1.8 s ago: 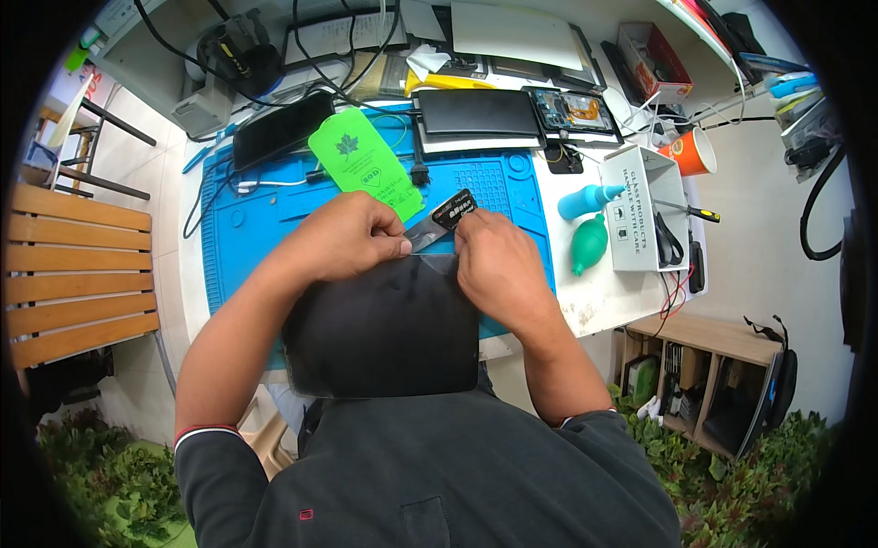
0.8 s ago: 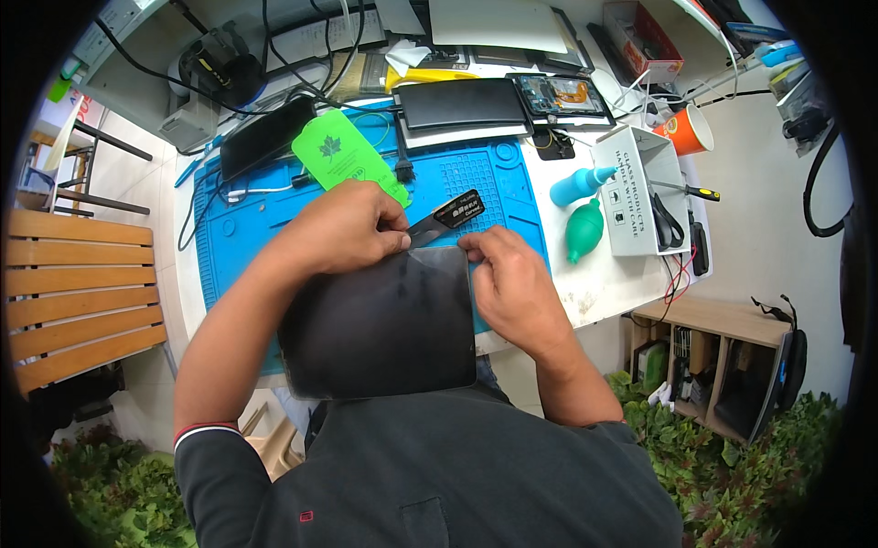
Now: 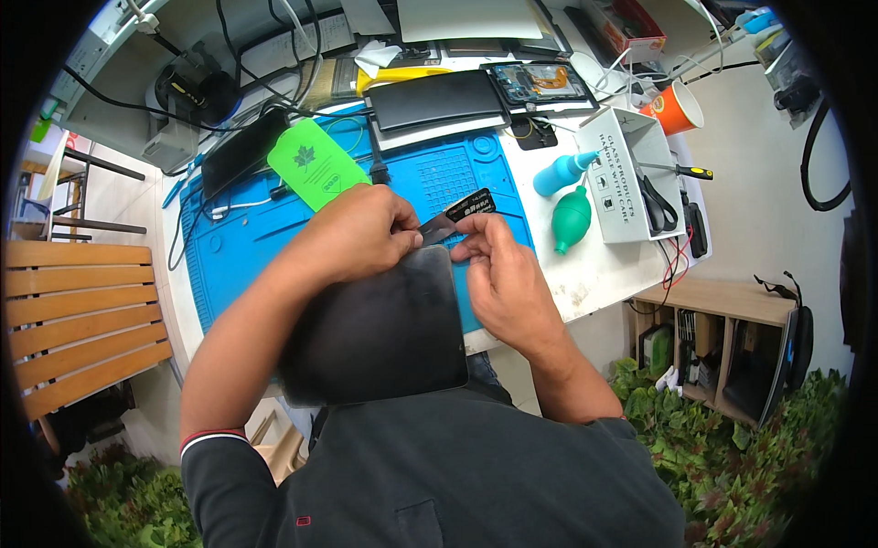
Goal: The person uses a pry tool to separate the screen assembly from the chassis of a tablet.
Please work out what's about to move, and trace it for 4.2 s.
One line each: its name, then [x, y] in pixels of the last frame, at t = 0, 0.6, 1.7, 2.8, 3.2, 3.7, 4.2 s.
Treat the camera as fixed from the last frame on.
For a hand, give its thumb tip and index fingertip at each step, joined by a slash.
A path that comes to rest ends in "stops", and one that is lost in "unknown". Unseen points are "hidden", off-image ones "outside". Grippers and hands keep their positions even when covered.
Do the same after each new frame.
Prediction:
metal pry blade with black handle: [456, 215] [464, 218] [459, 217] [416, 225] [408, 215] [402, 213] [388, 212]
left hand: [414, 241]/[404, 235] [427, 239]/[414, 234] [416, 244]/[404, 234] [372, 253]/[361, 244] [363, 251]/[351, 238] [359, 256]/[343, 242] [351, 257]/[339, 248]
right hand: [479, 261]/[468, 228] [479, 263]/[469, 230] [476, 265]/[459, 244] [461, 262]/[439, 243] [441, 254]/[416, 241] [425, 258]/[406, 253] [395, 268]/[385, 254]

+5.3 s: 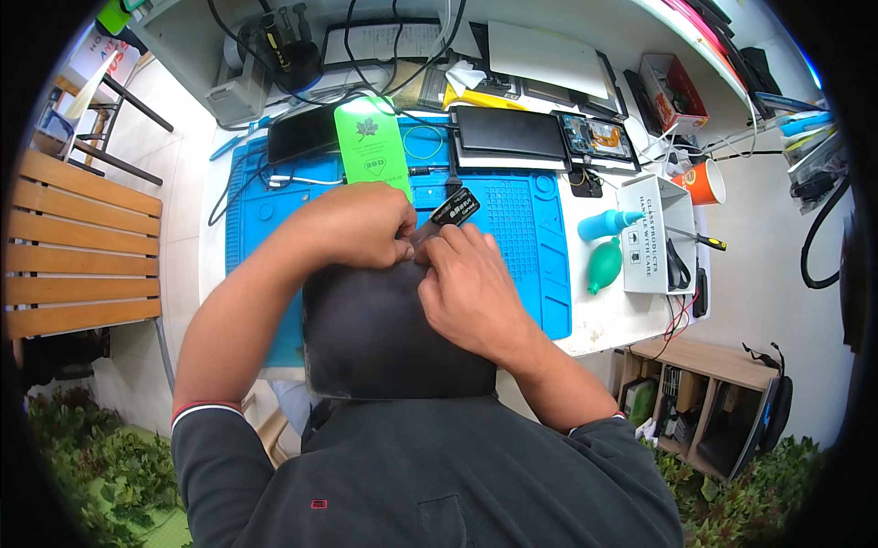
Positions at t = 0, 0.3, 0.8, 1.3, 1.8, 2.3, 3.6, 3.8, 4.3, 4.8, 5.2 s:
dark tablet: [398, 329] [398, 329] [397, 327] [398, 328] [398, 328] [398, 328] [404, 326] [409, 324] [391, 247] [380, 242] [376, 263]
metal pry blade with black handle: [443, 218] [442, 220] [443, 217] [448, 211] [443, 210] [420, 218] stops
left hand: [403, 255]/[392, 243] [401, 253]/[386, 243] [402, 255]/[385, 240] [399, 255]/[387, 248] [398, 255]/[383, 249] [380, 245]/[365, 236] [337, 384]/[364, 397] [332, 376]/[367, 396] [315, 311]/[339, 332] [326, 312]/[335, 306] [331, 317]/[355, 293]
right hand: [435, 275]/[433, 263] [433, 274]/[431, 261] [431, 268]/[430, 255] [429, 261]/[426, 251] [427, 259]/[426, 248] [429, 257]/[428, 249] [427, 243]/[441, 244] [433, 233]/[450, 240] [418, 141]/[439, 153] [433, 201]/[447, 191] [450, 284]/[445, 259]

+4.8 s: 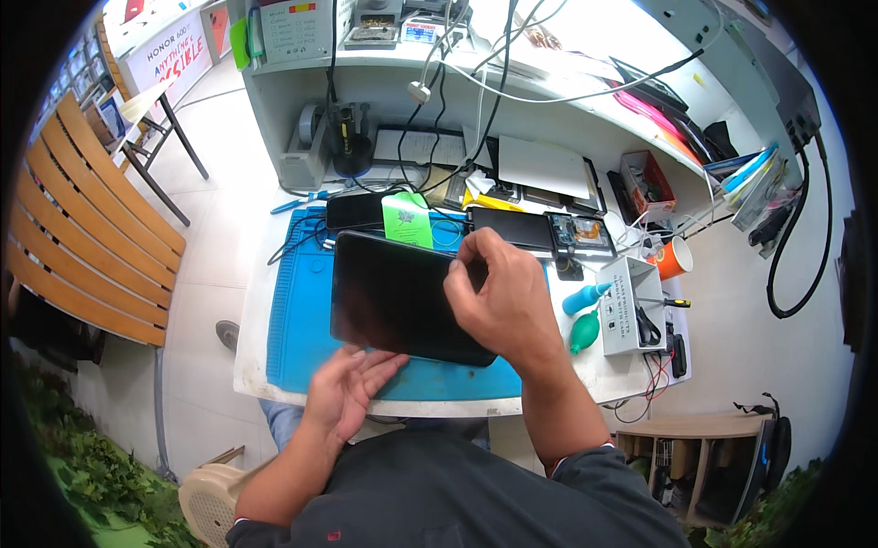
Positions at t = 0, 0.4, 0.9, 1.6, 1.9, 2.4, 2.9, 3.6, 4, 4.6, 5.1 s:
dark tablet: [414, 297] [411, 310] [412, 315] [439, 333] [448, 344] [460, 353] [460, 354] [478, 356] [483, 356] [480, 373] [477, 375]
left hand: [357, 353]/[365, 349] [363, 355]/[383, 342] [370, 371]/[376, 349] [416, 343]/[434, 322] [425, 350]/[440, 332] [436, 360]/[451, 345] [442, 364]/[451, 345] [459, 373]/[472, 355] [469, 366]/[473, 354] [463, 378]/[467, 377] [458, 385]/[466, 388]
right hand: [459, 266]/[468, 261] [467, 321]/[467, 300] [452, 333]/[449, 306] [460, 355]/[464, 326] [463, 363]/[467, 335] [475, 372]/[477, 351] [506, 387]/[537, 357] [501, 399]/[529, 365] [522, 371]/[525, 358] [522, 383]/[525, 380] [519, 393]/[520, 388]

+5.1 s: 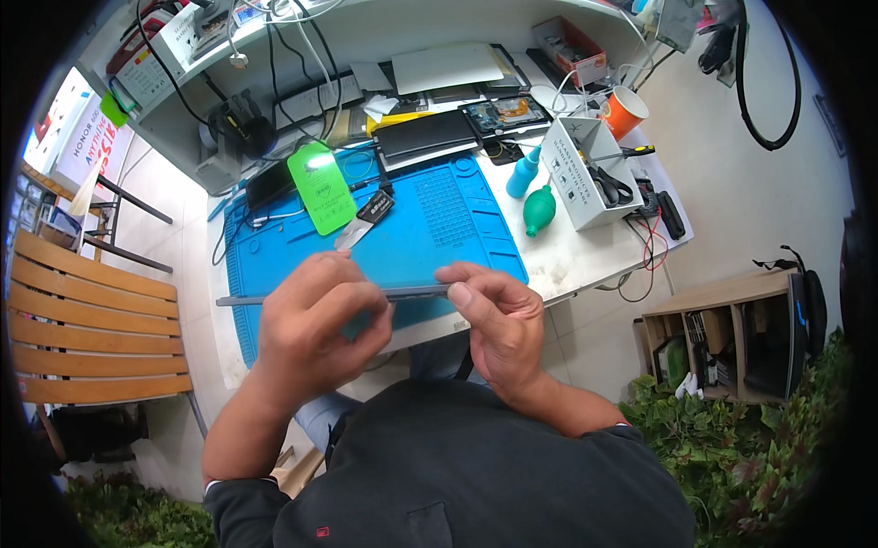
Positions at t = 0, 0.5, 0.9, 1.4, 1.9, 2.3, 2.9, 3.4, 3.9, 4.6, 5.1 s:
dark tablet: [394, 289] [390, 293] [392, 290] [391, 290] [387, 288] [382, 284] [372, 275] [369, 280] [367, 295] [359, 297] [359, 292]
left hand: [378, 306]/[374, 305] [379, 314]/[376, 312] [379, 310]/[377, 307] [374, 311]/[371, 306] [369, 312]/[366, 306] [368, 302]/[364, 296] [359, 294]/[354, 283] [352, 299]/[349, 289] [353, 321]/[353, 314] [353, 326]/[353, 319] [353, 317]/[352, 311]
right hand: [455, 296]/[455, 290] [456, 303]/[456, 297] [457, 295]/[453, 292] [452, 294]/[452, 295] [445, 297]/[447, 298] [464, 281]/[444, 292] [453, 278]/[434, 281] [436, 293]/[435, 285] [435, 297]/[435, 293] [431, 296]/[435, 291] [433, 289]/[435, 290]

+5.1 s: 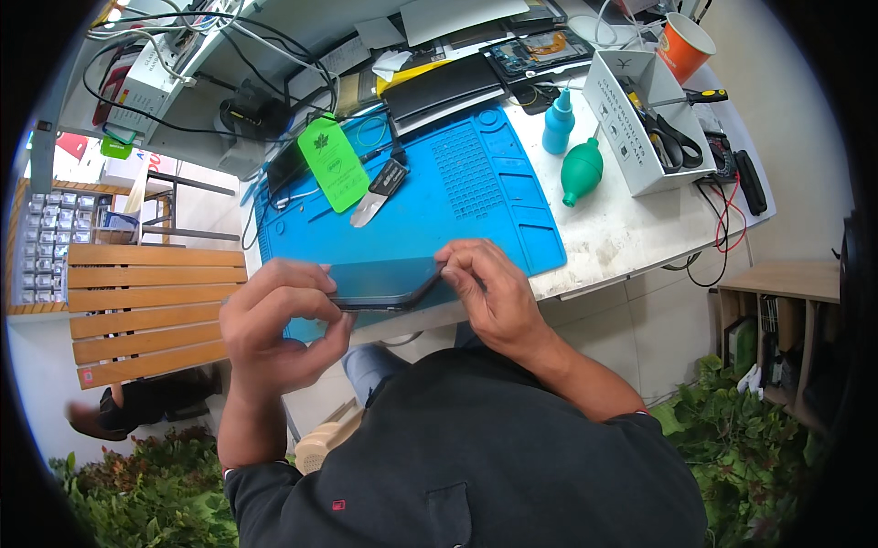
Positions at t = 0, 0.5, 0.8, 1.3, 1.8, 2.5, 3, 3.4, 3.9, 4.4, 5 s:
dark tablet: [353, 284] [352, 281] [353, 286] [352, 285] [354, 286] [355, 285] [355, 283] [356, 279] [318, 267] [304, 272] [301, 271]
left hand: [341, 314]/[331, 312] [335, 306]/[338, 303] [338, 317]/[340, 314] [339, 318]/[339, 308] [338, 324]/[337, 307] [339, 326]/[336, 302] [338, 326]/[336, 300] [327, 305]/[332, 285] [269, 270]/[333, 248] [275, 252]/[338, 239] [199, 232]/[203, 216]
right hand: [446, 271]/[451, 271] [444, 273]/[454, 268] [444, 276]/[455, 269] [446, 275]/[456, 272] [449, 277]/[456, 271] [450, 277]/[457, 270] [449, 276]/[459, 270] [453, 267]/[460, 264] [393, 281]/[357, 223] [373, 267]/[352, 231] [356, 258]/[360, 256]

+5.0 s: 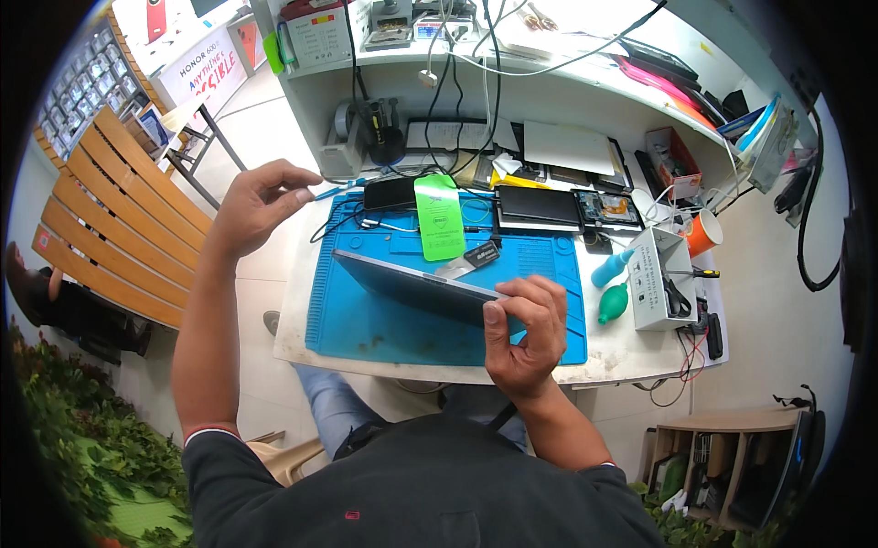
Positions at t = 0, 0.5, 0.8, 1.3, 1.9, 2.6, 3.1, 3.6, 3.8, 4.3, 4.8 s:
dark tablet: [429, 292] [418, 305] [423, 304] [420, 302] [417, 296] [420, 294] [428, 300] [431, 302] [433, 299] [437, 291] [431, 283]
green plastic pry card: [439, 216] [439, 216] [439, 214] [427, 241] [359, 264] [381, 292] [409, 309] [419, 316] [299, 277] [413, 274] [387, 243]
left hand: [305, 198]/[316, 187] [367, 240]/[373, 227] [430, 263]/[441, 243] [413, 247]/[457, 236] [339, 264]/[365, 250] [347, 313]/[361, 287] [374, 308]/[393, 289] [390, 311]/[396, 298] [413, 318]/[413, 310] [390, 265]/[386, 256] [349, 243]/[350, 235]
right hand: [484, 303]/[499, 303] [476, 330]/[495, 334] [474, 333]/[493, 337] [477, 331]/[499, 337] [476, 318]/[499, 326] [477, 313]/[497, 322] [475, 316]/[497, 324] [474, 319]/[497, 328] [472, 318]/[496, 330] [478, 299]/[505, 309] [485, 280]/[506, 294]

